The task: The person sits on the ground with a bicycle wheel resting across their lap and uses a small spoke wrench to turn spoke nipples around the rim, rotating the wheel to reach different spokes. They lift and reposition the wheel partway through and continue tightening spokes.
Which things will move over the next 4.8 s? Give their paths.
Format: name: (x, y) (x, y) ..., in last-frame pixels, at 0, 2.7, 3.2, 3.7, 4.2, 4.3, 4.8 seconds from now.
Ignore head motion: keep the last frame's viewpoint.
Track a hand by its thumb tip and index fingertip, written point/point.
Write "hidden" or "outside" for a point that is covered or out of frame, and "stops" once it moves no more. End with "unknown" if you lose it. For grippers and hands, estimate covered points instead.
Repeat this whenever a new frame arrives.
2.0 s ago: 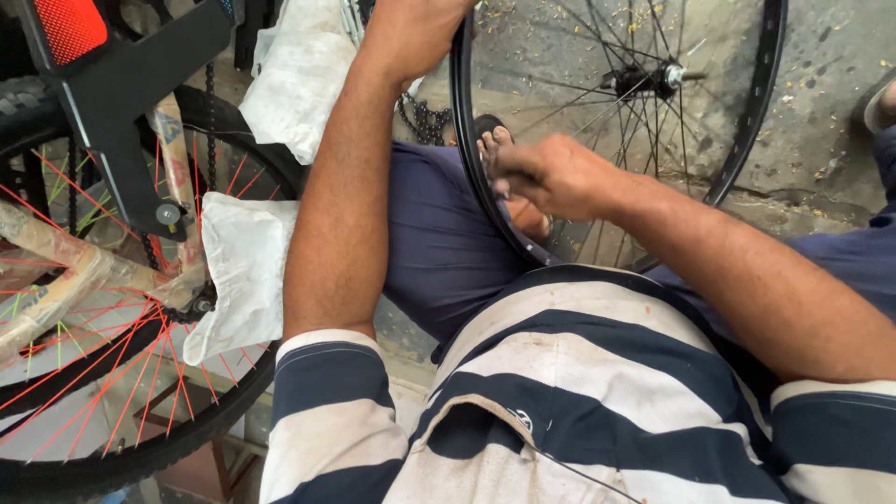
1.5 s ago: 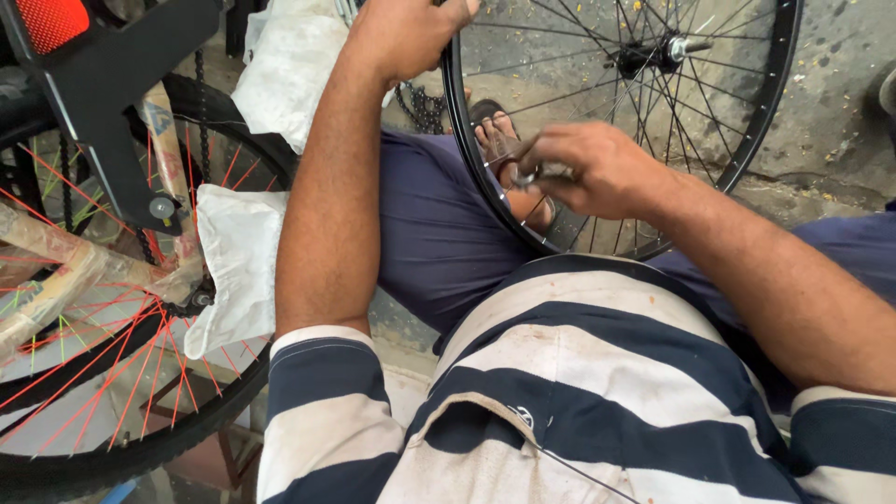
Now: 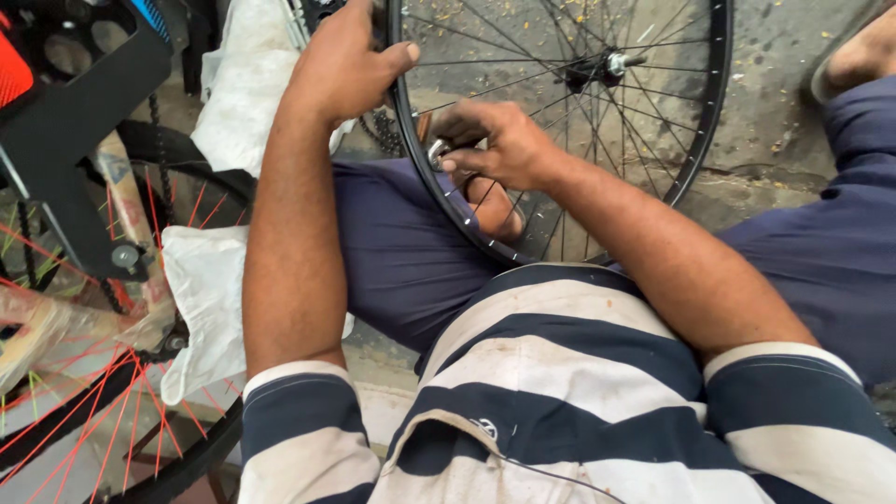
small round metal spoke wrench: (440, 153) (476, 209) (478, 204) (481, 206) (479, 177) (473, 155) (451, 169)
right hand: (448, 163)/(441, 131) (482, 221)/(467, 192) (483, 228)/(465, 193) (489, 218)/(472, 199) (490, 192)/(490, 178) (481, 174)/(480, 161) (466, 181)/(453, 163)

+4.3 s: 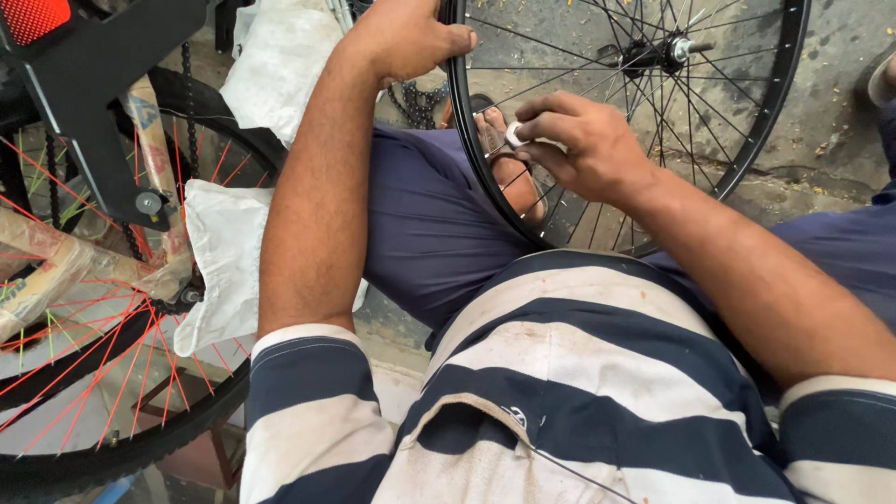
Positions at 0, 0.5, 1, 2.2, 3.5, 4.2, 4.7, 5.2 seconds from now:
small round metal spoke wrench: (517, 134) (492, 148) (511, 180) hidden (503, 157) (540, 138) (494, 155) (501, 162)
left hand: (471, 39)/(453, 23) (477, 16)/outside outside (492, 12)/outside (467, 23)/(467, 24) (468, 16)/(470, 20) (472, 0)/(461, 25) outside/(471, 28)
right hand: (522, 156)/(523, 142) (506, 161)/(495, 142) (518, 201)/(514, 182) (502, 169)/(502, 150) (511, 163)/(495, 133) (546, 157)/(539, 118) (499, 156)/(482, 138) (493, 148)/(491, 144)

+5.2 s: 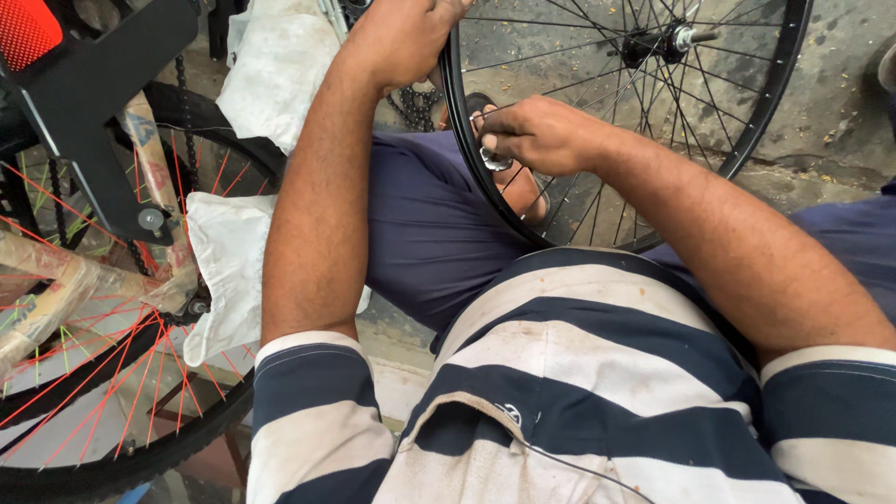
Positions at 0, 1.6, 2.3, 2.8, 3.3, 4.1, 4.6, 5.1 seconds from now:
small round metal spoke wrench: (496, 157) (508, 163) (486, 137) (482, 139) (486, 140) (490, 137) (486, 143) (505, 121)
right hand: (486, 144)/(486, 139) (516, 184)/(520, 166) (489, 139)/(480, 124) (490, 153)/(481, 121) (486, 153)/(486, 128) (493, 157)/(486, 121) (495, 160)/(495, 135) (517, 143)/(509, 124)

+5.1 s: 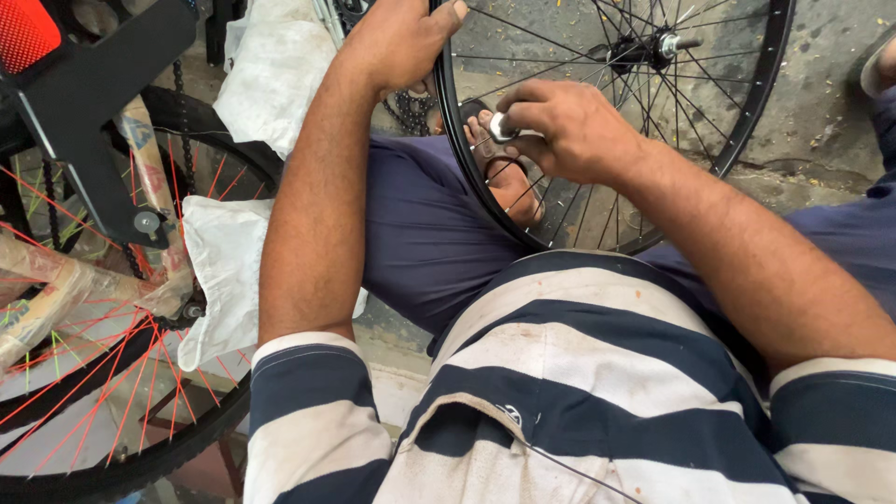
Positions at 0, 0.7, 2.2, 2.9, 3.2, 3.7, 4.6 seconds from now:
small round metal spoke wrench: (501, 126) hidden (480, 168) (482, 171) (481, 171) (487, 166) (512, 190)
left hand: (463, 5)/(445, 31) outside (440, 27)/(440, 26) (440, 30)/(438, 29) (439, 30)/(442, 34) outside outside
right hand: (513, 147)/(505, 129) (490, 175)/(486, 159) (488, 178)/(471, 145) (489, 186)/(471, 149) (496, 178)/(489, 153) (493, 185)/(482, 157) (521, 197)/(508, 180)

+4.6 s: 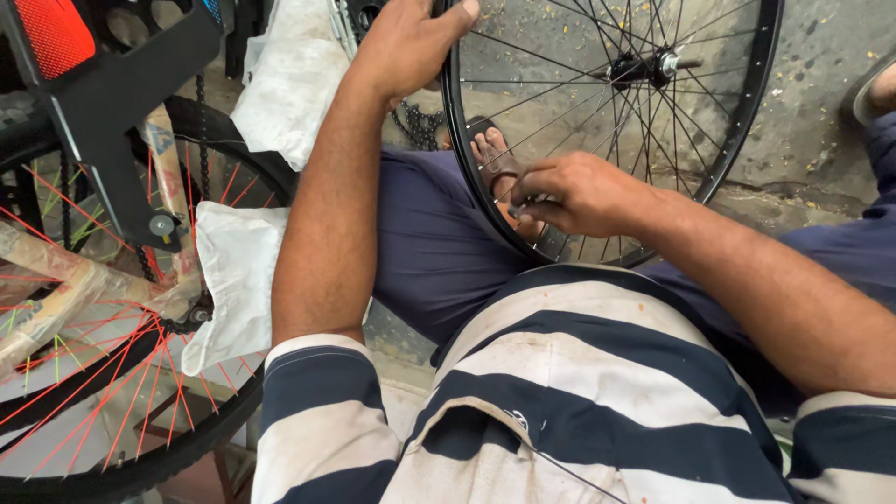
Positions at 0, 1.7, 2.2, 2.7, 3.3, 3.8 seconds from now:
small round metal spoke wrench: (518, 206) (494, 174) (497, 170) (499, 165) (505, 178) (526, 172)
left hand: (470, 13)/(456, 25) (464, 37)/(466, 40) unknown
right hand: (527, 213)/(515, 196) (496, 188)/(493, 150) (495, 178)/(492, 160) (510, 182)/(511, 163) (512, 192)/(510, 173) (528, 202)/(526, 183)

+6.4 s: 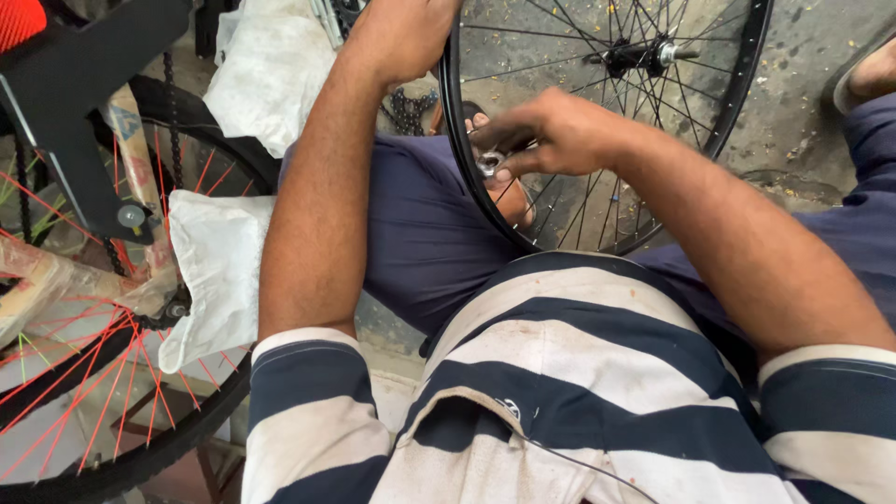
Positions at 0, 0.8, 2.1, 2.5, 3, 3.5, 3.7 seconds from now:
small round metal spoke wrench: (490, 164) (499, 157) (487, 172) (517, 151) (506, 204) (478, 149) (479, 152)
left hand: (449, 9)/(449, 6) (430, 27)/(431, 32) (436, 30)/(436, 47) (436, 23)/(435, 49) (438, 2)/outside outside outside
right hand: (494, 181)/(474, 143) (513, 171)/(498, 153) (498, 179)/(489, 154) (524, 169)/(514, 140) (521, 213)/(503, 196) (488, 152)/(475, 134) (494, 161)/(481, 145)

